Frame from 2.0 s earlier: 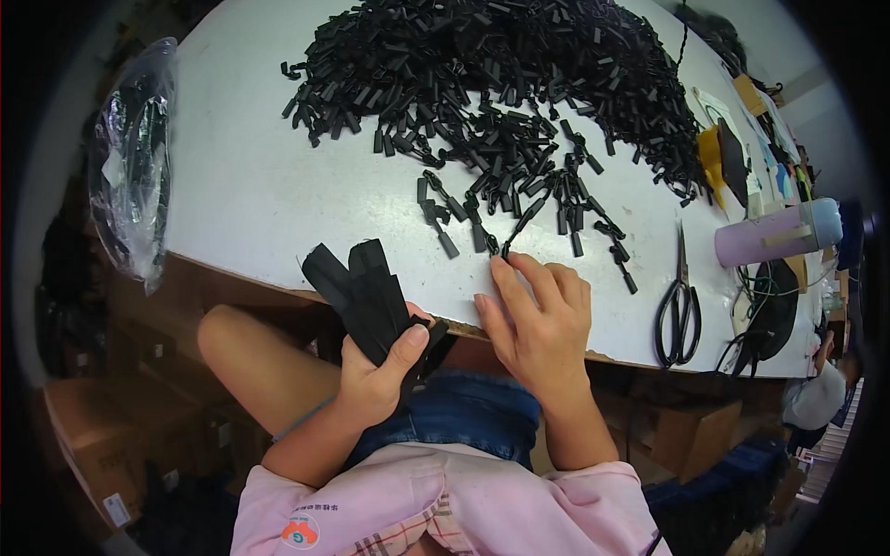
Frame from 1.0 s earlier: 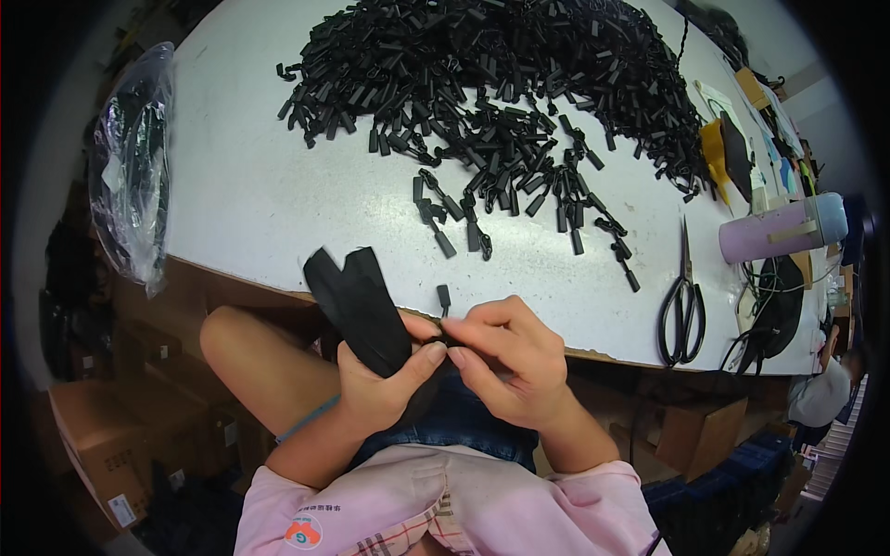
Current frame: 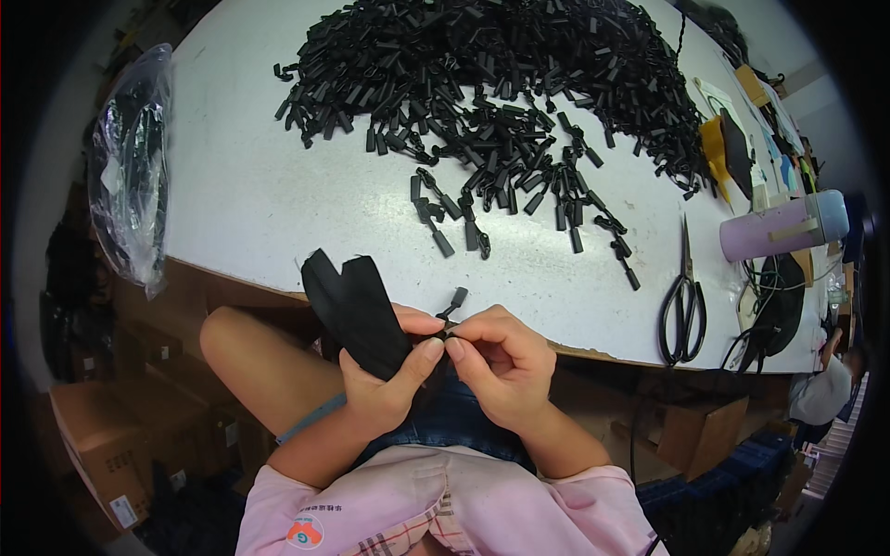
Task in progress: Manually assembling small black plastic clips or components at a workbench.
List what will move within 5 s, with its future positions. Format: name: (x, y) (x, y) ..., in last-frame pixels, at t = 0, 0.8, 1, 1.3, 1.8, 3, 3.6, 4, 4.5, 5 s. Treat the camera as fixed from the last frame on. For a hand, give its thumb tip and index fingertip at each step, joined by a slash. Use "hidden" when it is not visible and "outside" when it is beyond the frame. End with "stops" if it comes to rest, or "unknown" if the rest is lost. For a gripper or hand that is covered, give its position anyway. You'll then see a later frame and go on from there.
black zipper slider with pull tab: (452, 310) (451, 325) (451, 329) (446, 343) (445, 340) (448, 349) (453, 349) (452, 351) hidden hidden
left hand: (439, 343)/(431, 317) (436, 349)/(447, 330) (434, 343)/(441, 323) (432, 350)/(442, 330) (440, 348)/(445, 327) (440, 367)/(437, 349) (444, 362)/(445, 348) (448, 366)/(446, 353) (425, 349)/(421, 348) (436, 379)/(432, 351)
right hand: (454, 347)/(458, 334) (456, 356)/(456, 356) (454, 343)/(451, 340) (459, 353)/(456, 349) (455, 350)/(460, 345) (460, 362)/(463, 354) (459, 362)/(459, 342) (462, 363)/(462, 344) (442, 391)/(441, 373) (451, 376)/(453, 367)

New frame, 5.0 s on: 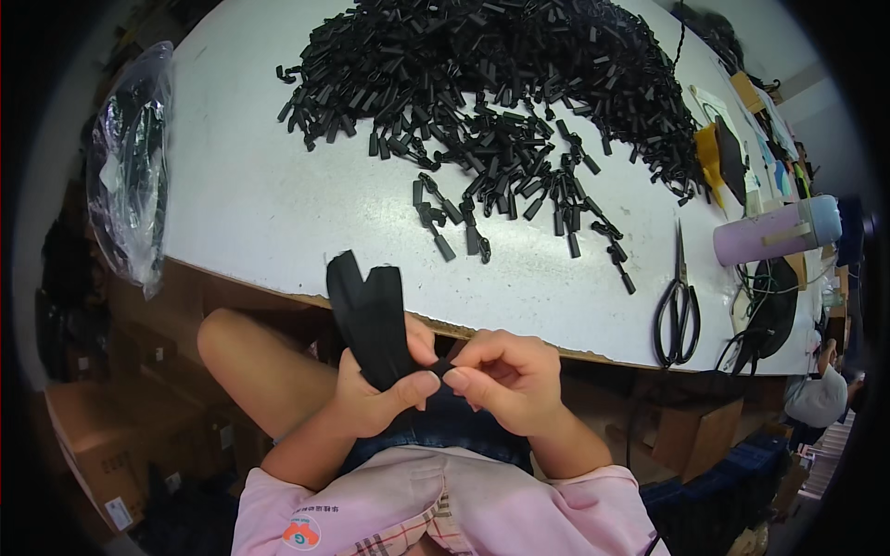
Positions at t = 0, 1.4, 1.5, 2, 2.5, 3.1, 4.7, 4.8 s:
black zipper slider with pull tab: (470, 228) (444, 351) (449, 349) (446, 346) (438, 335) (440, 334) hidden hidden
left hand: (438, 381)/(434, 353) (435, 362)/(442, 349) (440, 359)/(448, 348) (438, 351)/(445, 345) (433, 348)/(432, 326) (433, 363)/(441, 342) (445, 362)/(445, 354) (456, 384)/(455, 365)
right hand: (453, 378)/(455, 369) (462, 352)/(454, 338) (468, 352)/(461, 341) (472, 349)/(460, 340) (462, 360)/(463, 337) (454, 364)/(456, 360) (439, 364)/(437, 328) (444, 361)/(442, 336)

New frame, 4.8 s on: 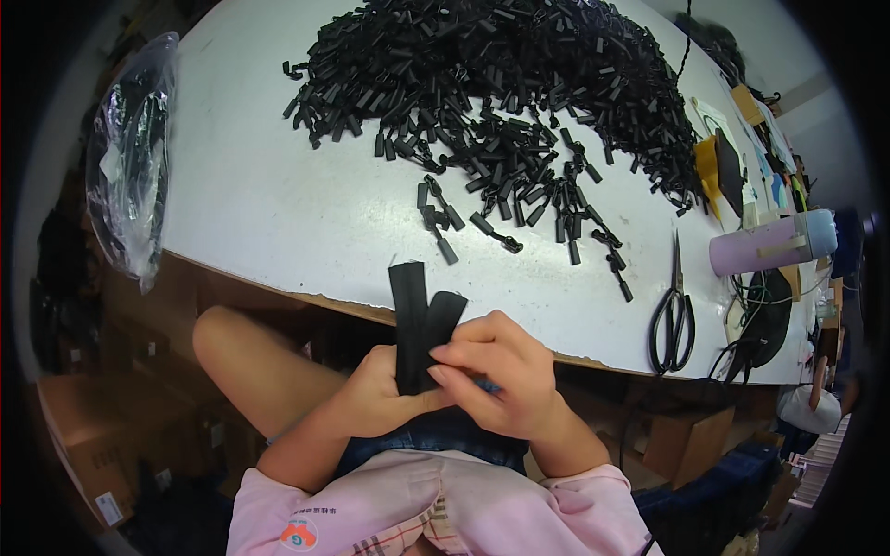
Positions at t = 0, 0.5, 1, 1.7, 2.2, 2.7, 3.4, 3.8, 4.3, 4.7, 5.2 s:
black zipper slider with pull tab: (495, 234) (495, 234) (511, 240) (442, 297) (445, 329) (440, 314) (442, 326) (439, 337) (461, 339) (462, 341) hidden
left hand: (455, 387)/(454, 368) (442, 360)/(441, 348) (433, 340)/(439, 333) (439, 348)/(439, 334) (428, 348)/(432, 327) (433, 349)/(444, 331) (432, 355)/(439, 332) (434, 362)/(433, 340) (440, 372)/(443, 356) (448, 371)/(446, 354) (427, 359)/(427, 355)
right hand: (444, 364)/(444, 340) (455, 356)/(454, 359) (514, 280)/(517, 260) (458, 352)/(456, 334) (453, 350)/(450, 345) (455, 349)/(452, 350) (450, 359)/(445, 358) (450, 360)/(454, 354) (457, 369)/(463, 354) (460, 368)/(465, 356) (434, 399)/(443, 383)

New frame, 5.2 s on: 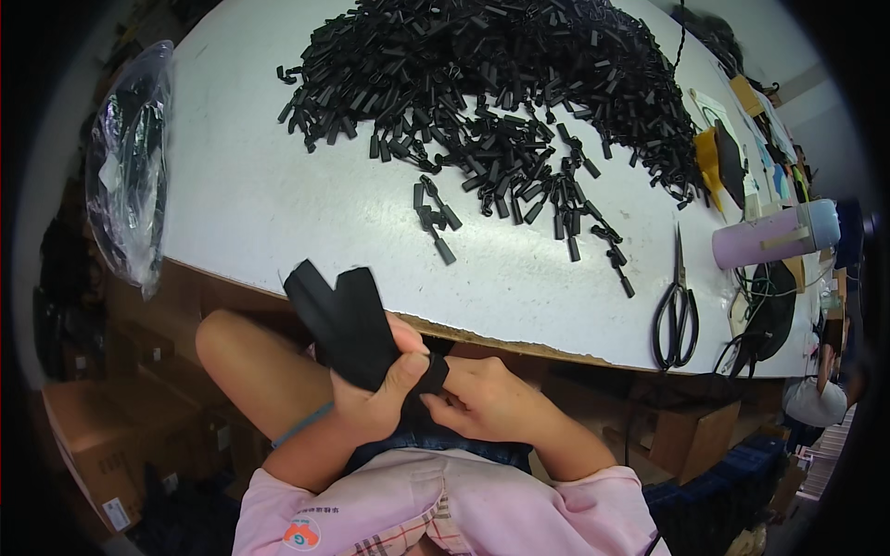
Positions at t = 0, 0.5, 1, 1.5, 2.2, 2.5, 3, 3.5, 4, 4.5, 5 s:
handful of black zipper sliders: (541, 197) (541, 197) (541, 197) (523, 259) (541, 256) stops
black zipper slider with pull tab: hidden hidden hidden hidden hidden (489, 285) (453, 310) (445, 318) (453, 334) hidden hidden
left hand: (425, 360)/(426, 356) (446, 373)/(440, 362) (424, 353)/(428, 346) (399, 336)/(410, 331) (444, 344)/(440, 333) (445, 343)/(443, 333) (448, 347)/(445, 337) (449, 355)/(447, 339) (439, 359)/(438, 335) (441, 368)/(448, 348) (437, 363)/(444, 343)
right hand: (434, 399)/(443, 383) (463, 361)/(463, 359) (468, 315)/(463, 296) (537, 291)/(523, 256) (520, 298)/(523, 287) (520, 297)/(518, 286) (468, 349)/(462, 333) (466, 357)/(458, 340) (461, 354)/(462, 347) (462, 373)/(466, 371) (458, 369)/(461, 365)

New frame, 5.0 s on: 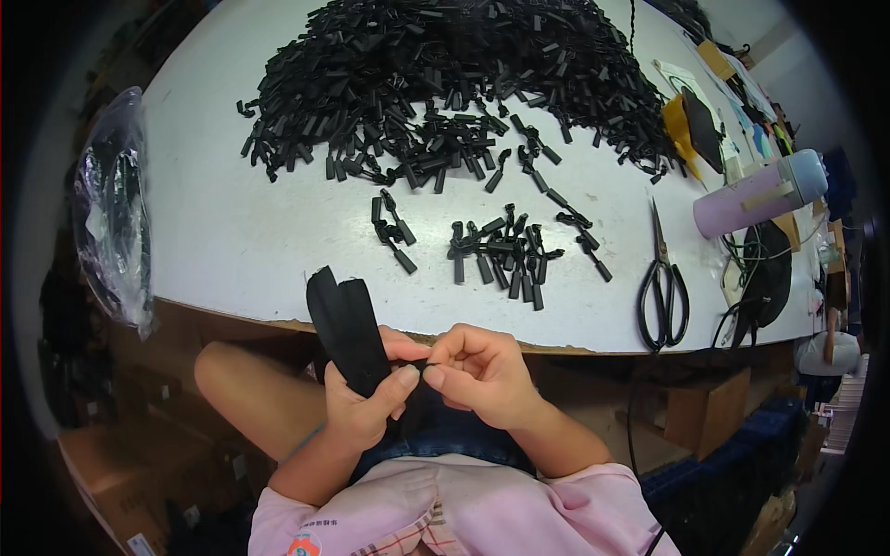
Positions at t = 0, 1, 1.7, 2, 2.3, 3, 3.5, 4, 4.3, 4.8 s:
left hand: (409, 371)/(415, 350) (420, 377)/(422, 352) (426, 384)/(423, 369) (428, 383)/(427, 368) (426, 387)/(426, 372) (381, 401)/(412, 350) (413, 386)/(407, 350) (409, 385)/(412, 376) (397, 354)/(401, 349) (413, 357)/(410, 345)
right hand: (432, 375)/(435, 371) (434, 375)/(434, 377) (433, 384)/(431, 365) (439, 382)/(440, 365) (439, 388)/(439, 368) (415, 407)/(401, 387) (427, 385)/(430, 373) (424, 371)/(421, 374) (451, 264)/(460, 250) (444, 349)/(430, 334)

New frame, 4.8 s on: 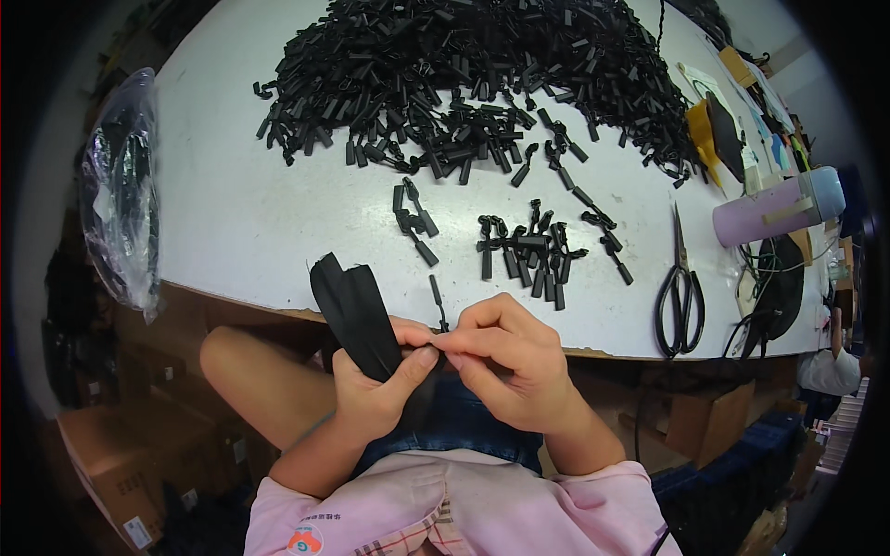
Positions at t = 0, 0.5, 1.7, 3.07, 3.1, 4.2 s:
black zipper slider with pull tab: (439, 306) (430, 330) (438, 330) hidden hidden hidden
left hand: (430, 353)/(427, 341) (425, 358)/(422, 338) (428, 366)/(435, 346) (417, 356)/(418, 357) (422, 354)/(423, 356) (432, 368)/(436, 350)
right hand: (463, 347)/(450, 332) (449, 360)/(448, 346) (446, 368)/(448, 363) (443, 405)/(442, 384) (443, 395)/(444, 370) (451, 364)/(448, 354)

